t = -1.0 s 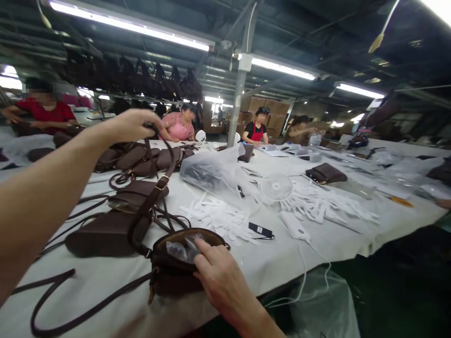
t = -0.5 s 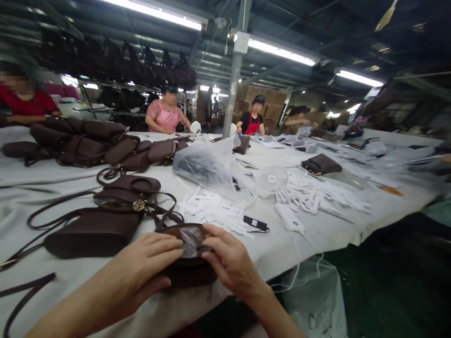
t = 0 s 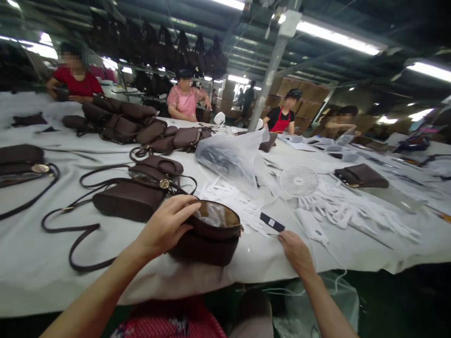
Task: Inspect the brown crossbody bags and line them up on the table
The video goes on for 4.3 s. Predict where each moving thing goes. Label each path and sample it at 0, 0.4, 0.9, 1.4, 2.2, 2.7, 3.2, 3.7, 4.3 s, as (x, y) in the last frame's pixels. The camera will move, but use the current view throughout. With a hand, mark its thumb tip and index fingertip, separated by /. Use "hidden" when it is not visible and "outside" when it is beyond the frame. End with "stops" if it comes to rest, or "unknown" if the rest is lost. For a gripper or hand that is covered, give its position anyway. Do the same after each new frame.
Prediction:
brown crossbody bag with strap: (207, 235) (203, 242) (205, 238) (193, 252) (192, 249) stops
black hang tag: (272, 223) (274, 228) (176, 309) (187, 272) hidden hidden hidden hidden hidden
left hand: (187, 221)/(199, 207) (169, 229)/(176, 216) (177, 233)/(178, 219) (164, 228)/(171, 228) (165, 229)/(172, 218) (171, 228)/(172, 210) (153, 220)/(159, 213) (153, 213)/(159, 210) (163, 215)/(162, 209)
right hand: (278, 236)/(276, 240) (295, 222)/(295, 224) (187, 266)/(185, 279) (180, 222)/(185, 229) (181, 214)/(187, 219) (176, 215)/(180, 219) (172, 218)/(166, 220) (168, 214)/(168, 221) (173, 212)/(172, 219)

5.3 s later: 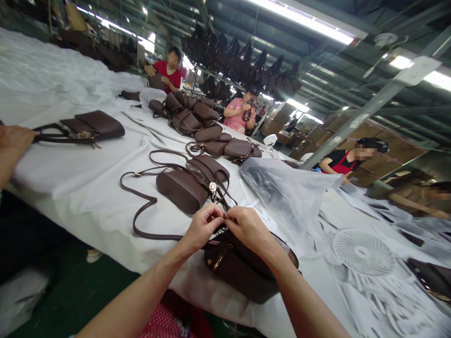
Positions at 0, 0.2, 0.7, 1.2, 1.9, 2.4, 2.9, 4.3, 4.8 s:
black hang tag: (218, 231) (219, 233) (216, 235) (216, 235) (216, 235) (227, 219) (238, 204) hidden (218, 219)
left hand: (224, 218)/(221, 221) (225, 219)/(221, 222) (225, 218)/(219, 222) (224, 220)/(220, 222) (223, 218)/(216, 221) (223, 217)/(217, 223) (221, 209)/(212, 213) (222, 215)/(223, 197) (212, 214)/(213, 207)
right hand: (228, 219)/(225, 227) (228, 220)/(224, 226) (225, 221)/(223, 223) (228, 220)/(224, 224) (231, 218)/(228, 223) (225, 231)/(220, 229) (242, 219)/(248, 214) (223, 219)/(220, 224) (230, 220)/(223, 202)

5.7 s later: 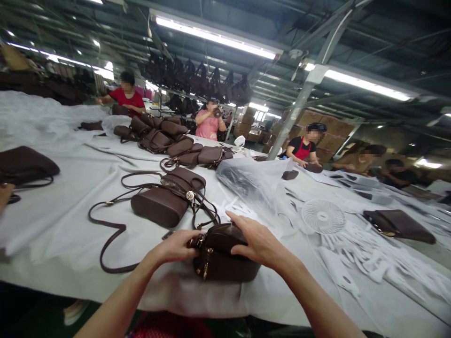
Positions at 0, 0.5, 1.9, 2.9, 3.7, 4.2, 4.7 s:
brown crossbody bag with strap: (225, 254) (224, 249) (227, 254) (209, 256) (192, 234) (197, 243) (195, 243)
left hand: (196, 255)/(207, 245) (188, 184)/(195, 183) (219, 198)/(210, 203) (189, 174)/(195, 178) (146, 155)/(148, 157) (205, 157)/(208, 168) (202, 162)/(202, 167)
right hand: (235, 247)/(226, 213) (236, 247)/(228, 221) (280, 116)/(285, 110) (316, 249)/(326, 259) (266, 195)/(261, 197) (221, 156)/(228, 162) (230, 171)/(231, 181)

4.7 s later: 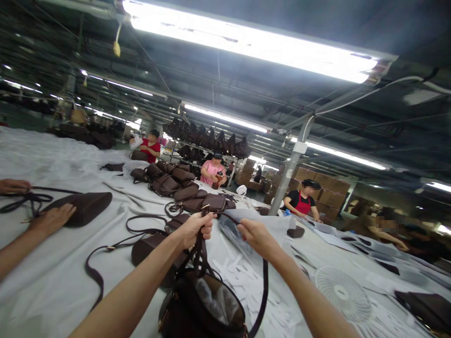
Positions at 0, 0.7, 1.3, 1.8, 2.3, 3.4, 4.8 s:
brown crossbody bag with strap: (203, 310) (205, 322) (206, 322) (209, 314) (215, 307) (224, 310) (209, 331)
left hand: (217, 216)/(214, 220) (195, 207)/(195, 211) (229, 258)/(233, 242) (224, 263)/(234, 251) (226, 261)/(233, 256) (231, 251)/(223, 251) (230, 260)/(218, 256)
right hand: (239, 226)/(239, 236) (244, 258)/(241, 262) (230, 243)/(230, 237) (234, 251)/(225, 226) (250, 246)/(240, 242) unknown

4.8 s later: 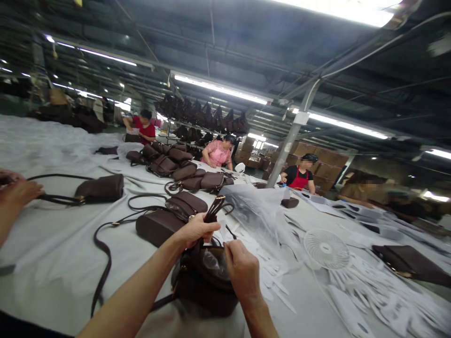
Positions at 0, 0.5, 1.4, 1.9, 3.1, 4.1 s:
brown crossbody bag with strap: (205, 282) (206, 278) (207, 281) (208, 279) (209, 279) (207, 261)
white plastic strap tie: (223, 232) (219, 237) (212, 254) (214, 259) (216, 260) (214, 249)
left hand: (224, 227)/(213, 224) (226, 229)/(223, 227) (222, 234)/(218, 235) (223, 227)/(214, 230) (223, 225)/(213, 230) (223, 223)/(217, 226)
right hand: (230, 245)/(226, 256) (225, 240)/(221, 245) (224, 223)/(225, 229) (222, 225)/(222, 230) (223, 225)/(223, 231) (222, 222)/(214, 230)

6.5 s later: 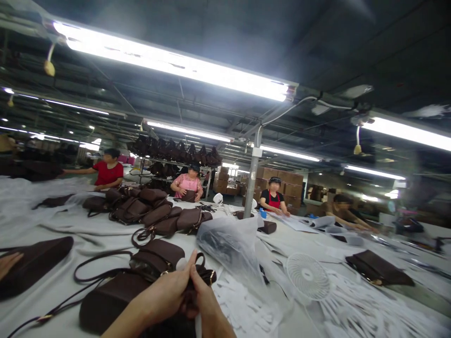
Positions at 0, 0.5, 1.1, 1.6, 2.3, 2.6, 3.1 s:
brown crossbody bag with strap: (176, 327) (177, 326) (173, 336) outside outside outside outside
white plastic strap tie: (198, 321) (193, 320) (186, 290) (191, 288) (194, 280) (196, 279) (200, 258)
left hand: (182, 296)/(198, 253) (188, 280)/(193, 259) (188, 263)/(190, 275) (188, 272)/(196, 277) (188, 279)/(195, 276) (189, 280)/(193, 287) (191, 275)/(193, 273)
right hand: (192, 264)/(180, 290) (192, 260)/(182, 283) (181, 291)/(181, 293) (194, 288)/(188, 289) (191, 274)/(198, 267) (194, 269)/(193, 271) (205, 241)/(203, 247)

